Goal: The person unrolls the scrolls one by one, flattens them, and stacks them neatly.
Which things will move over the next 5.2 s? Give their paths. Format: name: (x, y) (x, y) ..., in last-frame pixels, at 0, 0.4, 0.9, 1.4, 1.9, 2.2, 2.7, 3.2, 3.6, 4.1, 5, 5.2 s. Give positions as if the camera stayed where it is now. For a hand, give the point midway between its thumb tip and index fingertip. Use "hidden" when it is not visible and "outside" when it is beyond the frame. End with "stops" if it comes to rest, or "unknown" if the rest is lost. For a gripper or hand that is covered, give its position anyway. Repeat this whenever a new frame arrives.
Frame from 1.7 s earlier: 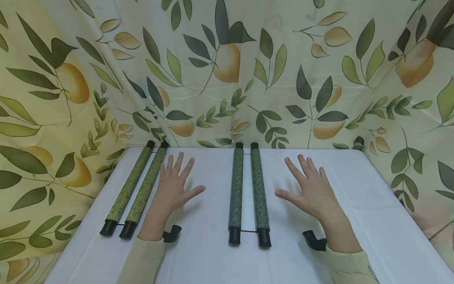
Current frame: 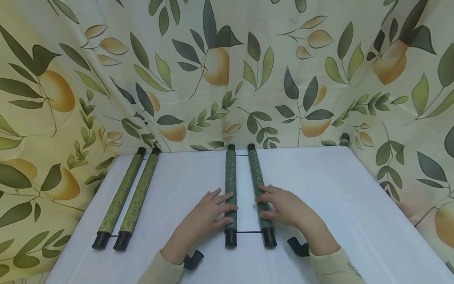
right hand: (266, 209) (267, 209) (270, 210) (268, 208) (269, 207) (270, 204) (272, 205) (273, 205) (272, 205) (272, 206) (275, 208) (277, 208)

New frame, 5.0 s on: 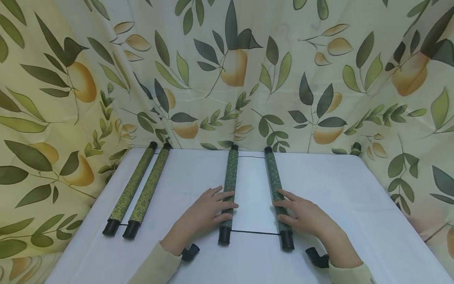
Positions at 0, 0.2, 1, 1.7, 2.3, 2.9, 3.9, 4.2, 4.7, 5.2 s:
right hand: (283, 211) (285, 211) (284, 213) (284, 216) (286, 215) (287, 213) (291, 212) (292, 213) (294, 213) (297, 211)

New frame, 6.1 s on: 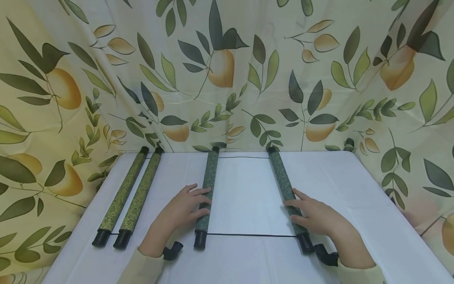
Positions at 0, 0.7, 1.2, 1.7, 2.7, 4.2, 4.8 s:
right hand: (295, 212) (298, 212) (299, 212) (300, 211) (303, 210) (307, 210) (310, 209)

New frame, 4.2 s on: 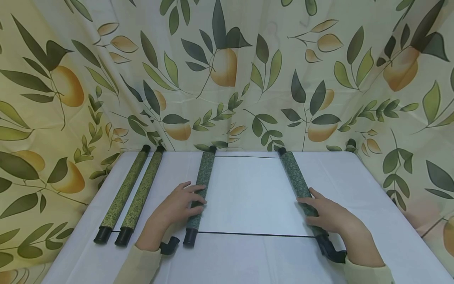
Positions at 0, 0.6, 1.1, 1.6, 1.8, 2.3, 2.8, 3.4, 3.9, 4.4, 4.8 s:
left hand: (212, 206) (212, 207) (210, 206) (210, 205) (210, 205) (210, 205) (208, 204) (201, 202) (195, 200) stops
right hand: (308, 210) (312, 209) (314, 208) (315, 206) (315, 206) (321, 204) (324, 207) (326, 209) (329, 207) (337, 205) (342, 204)

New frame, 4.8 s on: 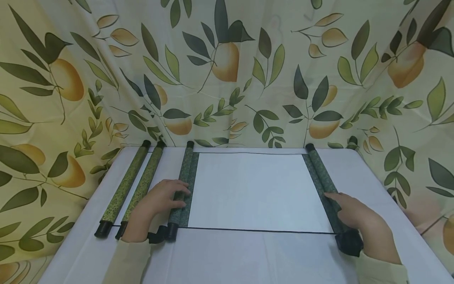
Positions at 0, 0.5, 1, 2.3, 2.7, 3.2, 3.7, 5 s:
yellow-green scroll: (135, 187) (135, 187) (135, 187) (135, 188) (138, 188) (150, 181) (197, 173) (246, 178)
left hand: (195, 199) (195, 198) (194, 195) (133, 190) (140, 191) (151, 186) (199, 178) (254, 177)
right hand: (342, 202) (335, 205) (328, 207) (151, 190) (142, 188) (154, 187) (206, 180) (255, 182)

